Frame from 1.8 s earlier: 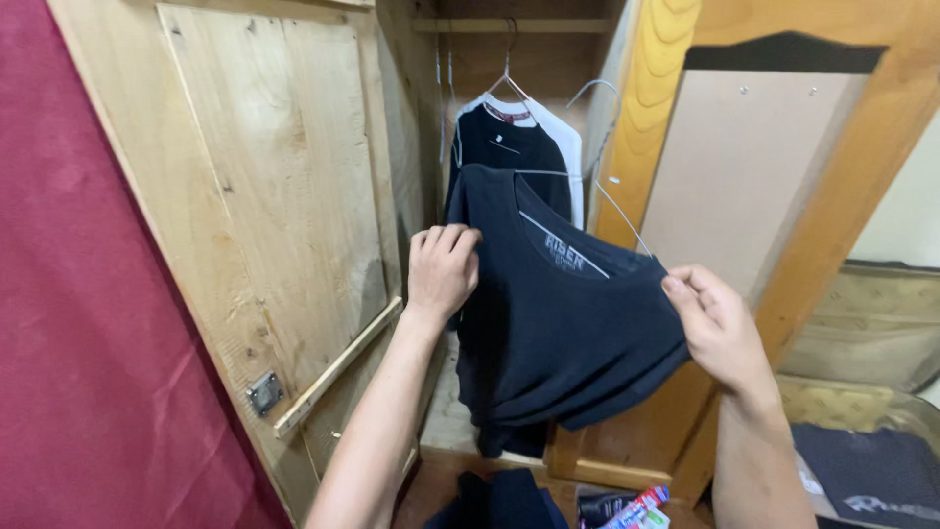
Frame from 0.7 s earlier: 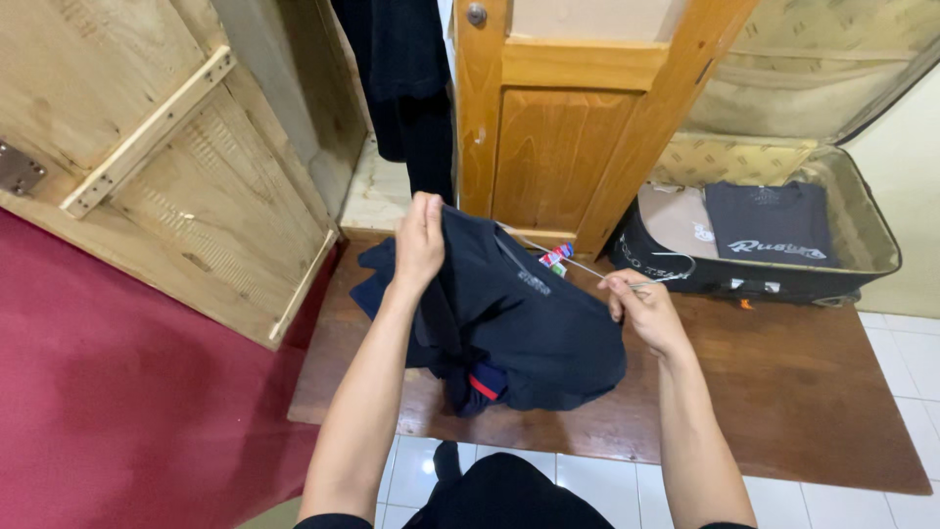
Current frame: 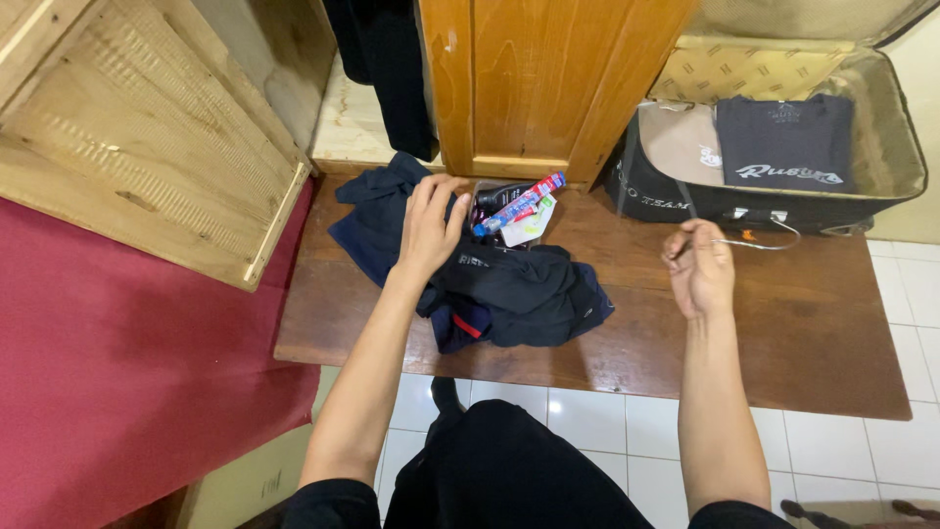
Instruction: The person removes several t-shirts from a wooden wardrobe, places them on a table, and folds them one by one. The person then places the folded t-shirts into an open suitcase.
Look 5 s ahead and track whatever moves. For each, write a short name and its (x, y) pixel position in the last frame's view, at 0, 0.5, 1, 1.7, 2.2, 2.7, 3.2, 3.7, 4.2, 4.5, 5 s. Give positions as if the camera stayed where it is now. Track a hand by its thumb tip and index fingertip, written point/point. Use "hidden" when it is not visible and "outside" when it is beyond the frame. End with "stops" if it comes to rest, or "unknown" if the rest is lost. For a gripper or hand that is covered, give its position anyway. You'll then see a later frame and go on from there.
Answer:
silver wire hanger: (683, 206) (545, 210) outside outside outside outside stops
black t-shirt with white and red lettering: (385, 59) (385, 59) (385, 59) (385, 59) (385, 59) (385, 59) outside outside outside (358, 98) (440, 241)
silver wire hanger: hidden hidden hidden hidden hidden hidden outside outside outside outside (489, 156)
left hand: (467, 197)/(462, 182) (460, 159)/(454, 161) (244, 14)/outside outside outside outside outside outside outside outside (305, 69)/(331, 87)
right hand: (703, 226)/(685, 229) (573, 222)/(562, 219) (499, 45)/(487, 31) outside outside outside outside outside outside (449, 3)/(445, 8) (512, 138)/(490, 141)

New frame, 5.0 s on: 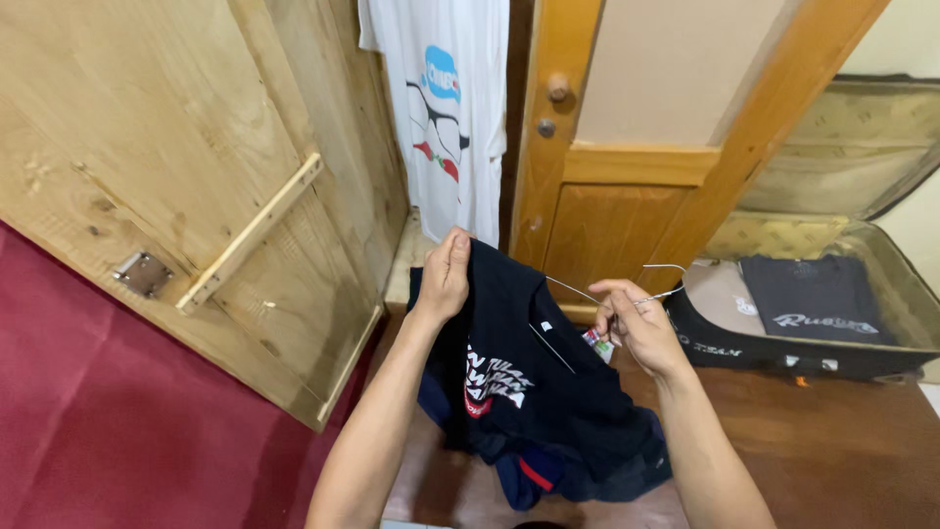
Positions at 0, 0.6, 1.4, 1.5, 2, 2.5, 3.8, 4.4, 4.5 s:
black t-shirt with white and red lettering: (521, 375) (539, 390) (546, 441) stops
silver wire hanger: (595, 306) (721, 323) (607, 345) (602, 334) (520, 212) outside outside stops
white t-shirt with glasses print: (444, 103) (444, 103) (444, 103) (444, 103) (444, 103) (444, 103) (444, 103) (418, 80) (417, 85)
left hand: (462, 237)/(473, 248) (484, 301)/(480, 313) (554, 304)/(552, 300) (529, 289)/(530, 285) (413, 203)/(416, 203) (319, 67)/(292, 6) (286, 38)/(264, 1) (285, 46)/(263, 18) (286, 50)/(267, 25)
right hand: (616, 292)/(594, 292) (752, 354)/(743, 353) (663, 334)/(648, 327) (649, 347)/(634, 327) (643, 249)/(628, 238) outside outside outside outside

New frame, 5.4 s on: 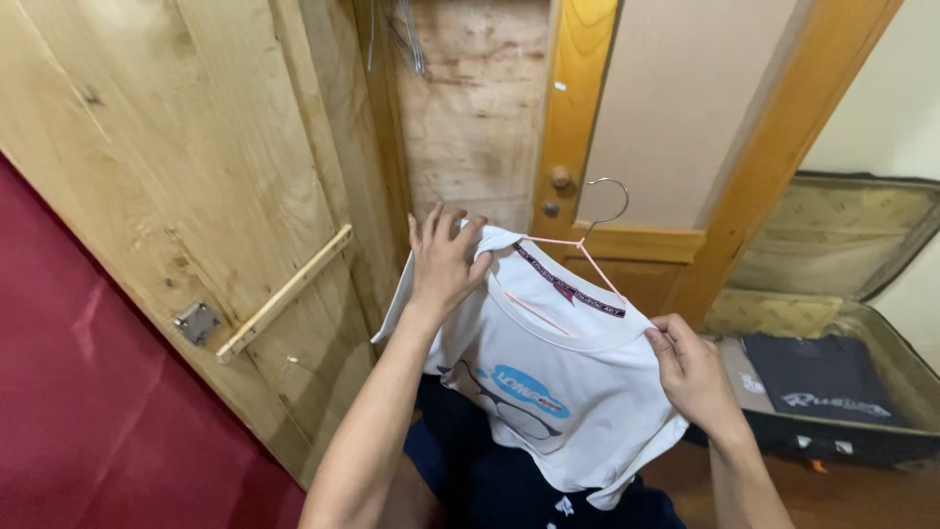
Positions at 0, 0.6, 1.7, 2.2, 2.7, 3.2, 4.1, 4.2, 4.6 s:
white t-shirt with glasses print: (543, 375) (598, 462) (612, 470) (429, 386) stops
pink hanger: (573, 264) (610, 415) (550, 298) (529, 270) (482, 57) (437, 3) (422, 19) (414, 9) (418, 6)
wooden wardrobe door: (206, 220) (206, 220) (206, 220) (206, 220) (206, 220) (206, 220) (224, 188) (234, 188) (328, 179)
left hand: (488, 254)/(482, 220) (549, 375)/(552, 358) (525, 340)/(539, 352) (511, 312)/(529, 315) (412, 200)/(401, 177) (371, 159)/(350, 111) (92, 176)/outside (93, 180)/(18, 135) (307, 203)/(255, 148)
right hand: (649, 332)/(650, 332) (637, 430)/(625, 421) (605, 423)/(594, 400) (625, 350)/(617, 340) (555, 109)/(556, 97) (492, 12)/(496, 9) (437, 25)/outside (404, 42)/(448, 3) (399, 69)/(411, 18)

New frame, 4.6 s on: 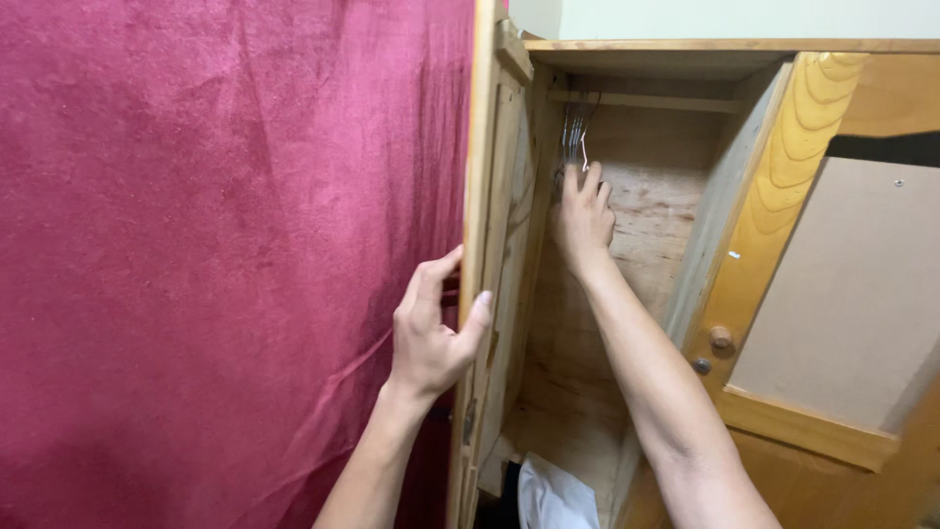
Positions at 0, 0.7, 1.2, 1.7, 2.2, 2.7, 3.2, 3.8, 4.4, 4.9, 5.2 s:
black t-shirt with white and red lettering: (511, 492) (511, 492) (511, 492) (511, 492) outside outside hidden hidden hidden hidden hidden
white t-shirt with glasses print: (555, 497) (555, 497) (555, 497) outside outside outside outside stops
wooden wardrobe door: (488, 279) (566, 279) (483, 339) (380, 355) (402, 383) (493, 383) (540, 348) (555, 283) (577, 275) (567, 271) (541, 439)
left hand: (482, 297)/(459, 248) (665, 326)/(634, 249) (534, 335)/(500, 267) (385, 343)/(395, 308) (438, 395)/(434, 343) (595, 420)/(552, 327) (653, 451)/(620, 363) (687, 422)/(674, 332) (742, 338)/(741, 288) (748, 328)/(743, 277) (703, 335)/(719, 289)
right hand: (555, 202)/(575, 166) (632, 206)/(641, 177) (559, 429)/(563, 417) outside outside outside (624, 370)/(603, 327) (677, 266)/(668, 210) (764, 263)/(763, 225) (798, 312)/(810, 267) (775, 382)/(782, 358)

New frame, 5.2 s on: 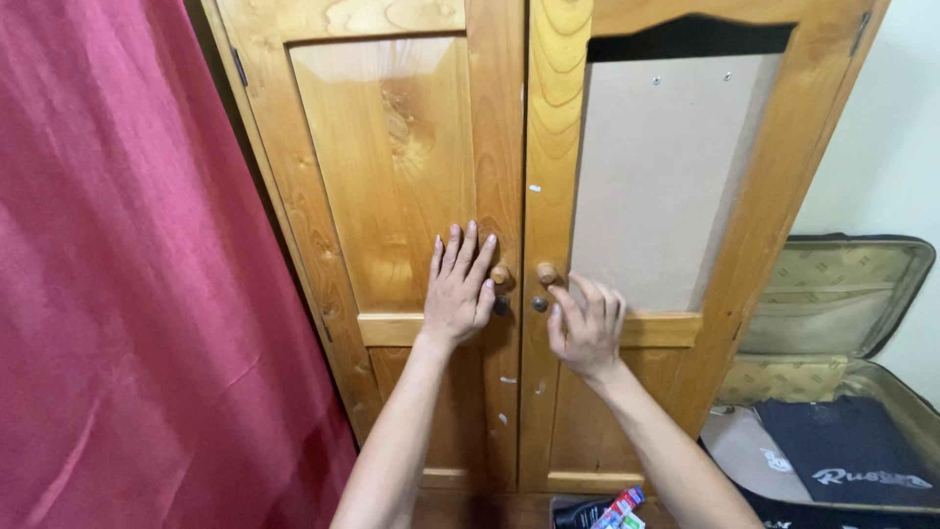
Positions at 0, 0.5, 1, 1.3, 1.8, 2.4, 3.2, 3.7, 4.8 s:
plastic container of toiletries: (599, 513) (599, 513) (599, 513) (599, 513) (599, 513) (599, 513) (638, 515) outside outside
left hand: (491, 282)/(491, 236) (508, 357)/(480, 309) (486, 443)/(468, 399) outside outside outside outside outside outside
right hand: (553, 307)/(553, 285) (501, 312)/(516, 320) (554, 378)/(533, 387) outside outside outside outside outside outside

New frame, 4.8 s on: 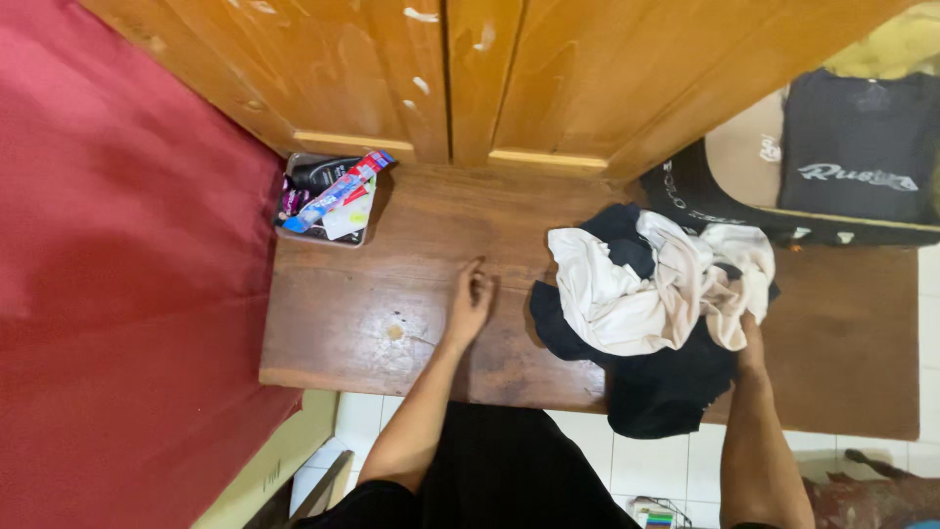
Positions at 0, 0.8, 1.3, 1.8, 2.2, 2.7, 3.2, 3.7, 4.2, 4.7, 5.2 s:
dark grey Riser t-shirt: (620, 238) (487, 216) (503, 289) stops
black t-shirt with white and red lettering: (661, 385) (456, 367) (446, 395) stops
white t-shirt with glasses print: (664, 282) (509, 269) (497, 273) (683, 238) (863, 352) (910, 412) outside (782, 411) (849, 490) outside (774, 448)
left hand: (492, 282)/(481, 257) (444, 281)/(431, 250) (534, 406)/(538, 402) (583, 373)/(585, 344) (790, 400)/(777, 359) (898, 420)/(911, 397) outside (796, 448)/(771, 419) outside (794, 523)/(752, 497) (676, 347)/(680, 324)
right hand: (742, 297)/(714, 293) (527, 328)/(549, 327) (563, 331)/(566, 309) outside/(937, 235) outside outside outside (870, 457)/(843, 452) outside outside outside

